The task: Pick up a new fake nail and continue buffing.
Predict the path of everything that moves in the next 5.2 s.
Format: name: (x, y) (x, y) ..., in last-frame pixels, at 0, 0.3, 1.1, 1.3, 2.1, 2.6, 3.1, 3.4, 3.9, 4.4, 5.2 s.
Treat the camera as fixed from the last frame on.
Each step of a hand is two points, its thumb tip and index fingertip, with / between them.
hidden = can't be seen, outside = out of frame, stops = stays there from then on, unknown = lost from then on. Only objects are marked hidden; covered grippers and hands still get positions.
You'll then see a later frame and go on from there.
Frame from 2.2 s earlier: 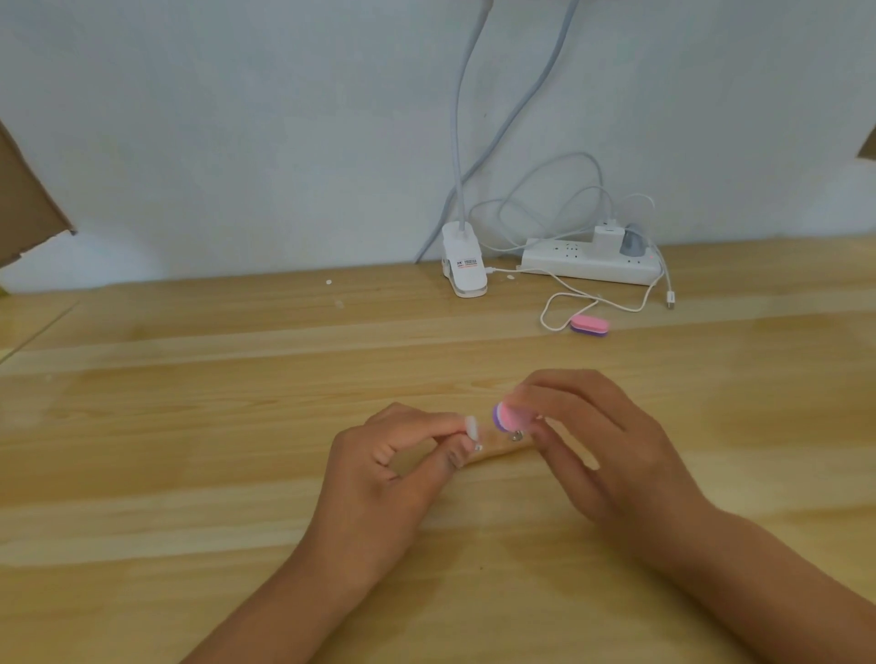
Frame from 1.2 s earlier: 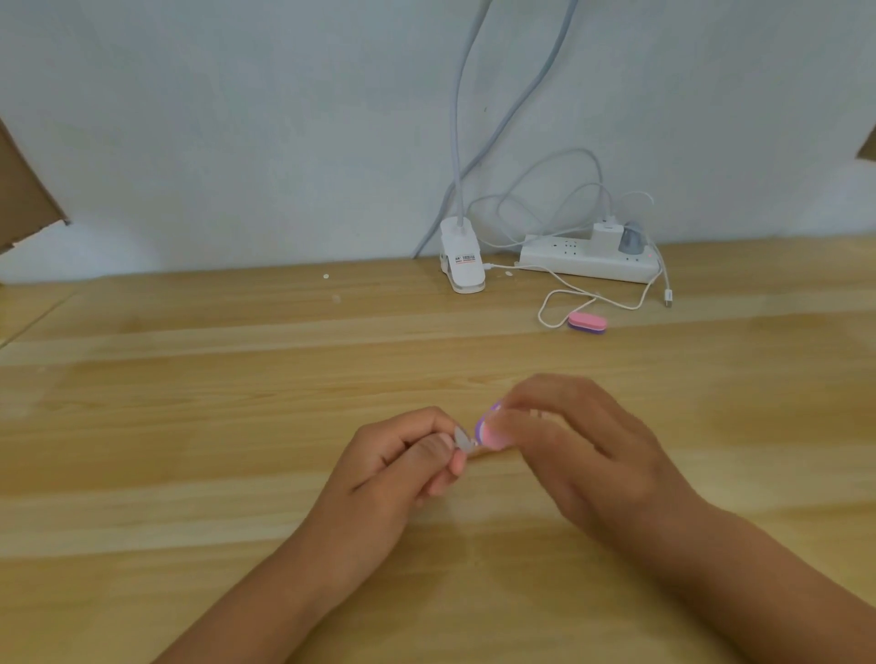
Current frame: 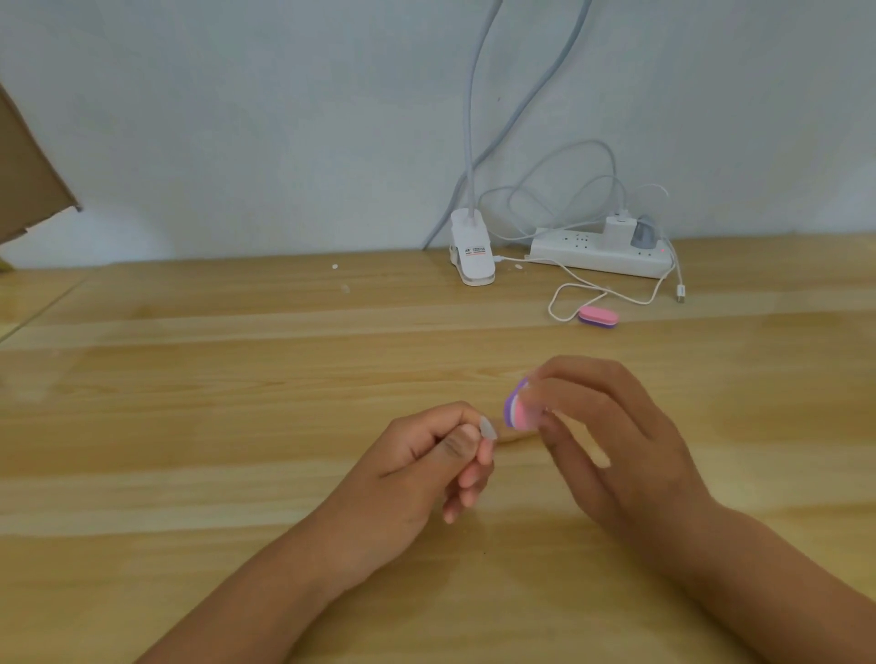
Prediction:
pink and purple nail buffer block: (521, 407) (521, 401) (505, 408) (479, 442) (534, 396) (480, 461) (518, 408) (508, 419) (487, 453) (518, 416) (537, 408)
left hand: (479, 425)/(490, 469) (472, 424)/(490, 464) (487, 430)/(490, 439) (486, 438)/(498, 434) (484, 430)/(490, 441) (488, 443)/(507, 456) (483, 436)/(499, 456) (482, 436)/(499, 459) (491, 447)/(494, 485) (485, 444)/(481, 488) (487, 435)/(500, 452)
right hand: (548, 398)/(524, 387) (558, 395)/(520, 385) (540, 412)/(508, 397) (524, 429)/(483, 424) (562, 389)/(534, 377) (516, 433)/(479, 441) (556, 398)/(517, 400) (543, 406)/(512, 410) (523, 434)/(494, 429) (544, 407)/(519, 398) (550, 416)/(532, 394)

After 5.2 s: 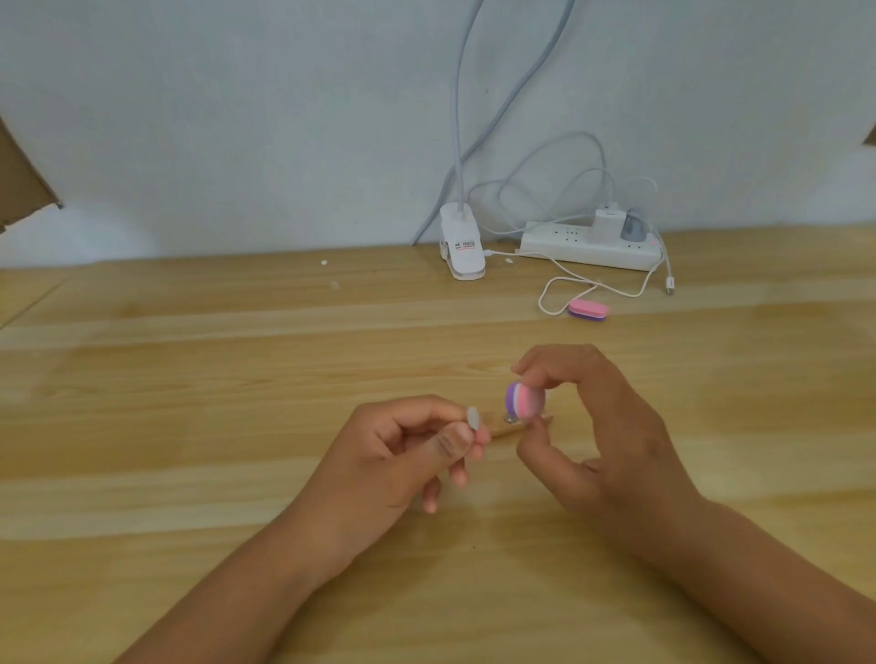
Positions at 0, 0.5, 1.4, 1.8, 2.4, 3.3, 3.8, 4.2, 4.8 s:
pink and purple nail buffer block: (524, 401) (539, 442) (567, 424) (550, 409) (534, 423) (586, 423) (542, 390) (501, 398) (494, 413)
translucent fake nail on metal peg: (472, 419) (477, 427) (484, 413) (484, 405) (470, 416) stops
translucent fake nail on metal peg: (511, 418) (511, 418) (511, 418) (511, 418) (511, 418) (503, 415) (468, 415) (471, 420) (465, 412)
left hand: (474, 430)/(488, 447) (476, 441)/(488, 438) (479, 429)/(454, 387) (464, 441)/(451, 415) (457, 444)/(455, 433) (494, 434)/(489, 387) (466, 421)/(479, 418) (466, 427)/(480, 418) (470, 427)/(486, 416)
right hand: (537, 410)/(519, 388) (482, 439)/(467, 417) (491, 427)/(490, 406) (484, 408)/(483, 398) (470, 412)/(465, 396) (495, 424)/(501, 419) (539, 408)/(525, 398) (514, 400)/(492, 371) (515, 401)/(488, 391)

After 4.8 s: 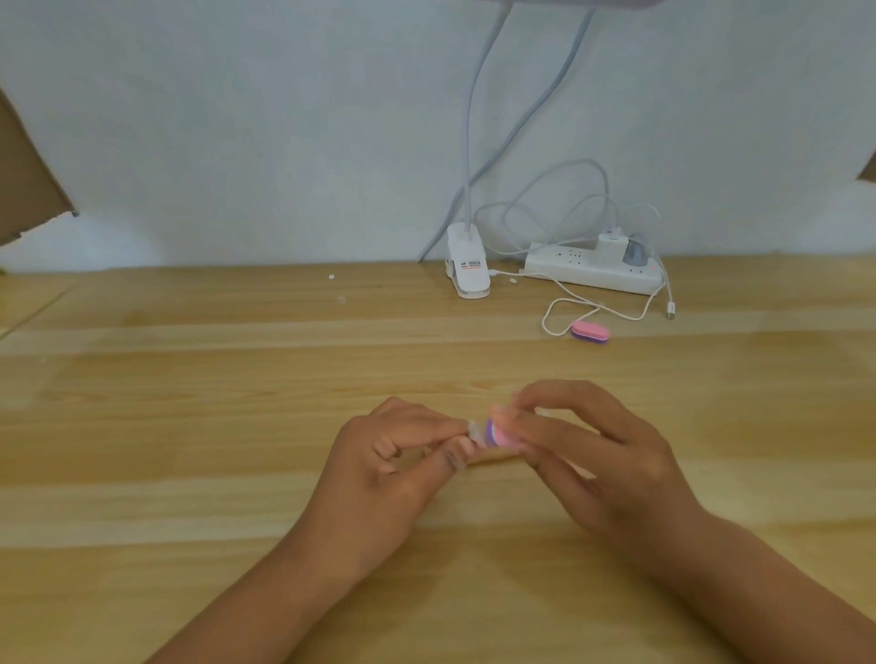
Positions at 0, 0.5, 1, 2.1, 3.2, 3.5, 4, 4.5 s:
pink and purple nail buffer block: (501, 433) (488, 453) (509, 425) (604, 389) (606, 414) (770, 407) hidden hidden
translucent fake nail on metal peg: (475, 434) (475, 434) (475, 434) (475, 434) (501, 420) (656, 377) hidden hidden
translucent fake nail on metal peg: (475, 433) (477, 435) (478, 437) (541, 387) (543, 425) (697, 401) hidden hidden
wooden nail holder strip with pegs: (491, 453) (491, 453) (491, 453) (491, 453) (523, 436) (673, 397) outside hidden
left hand: (478, 446)/(494, 436) (498, 457)/(503, 464) (472, 442)/(493, 477) (460, 444)/(449, 402) (485, 446)/(483, 440) (611, 384)/(617, 352) (795, 341)/(787, 334) (851, 329)/(874, 330)
right hand: (522, 421)/(496, 411) (510, 440)/(491, 424) (528, 420)/(503, 413) (530, 397)/(541, 385) (559, 445)/(565, 431) (717, 433)/(724, 424) outside outside

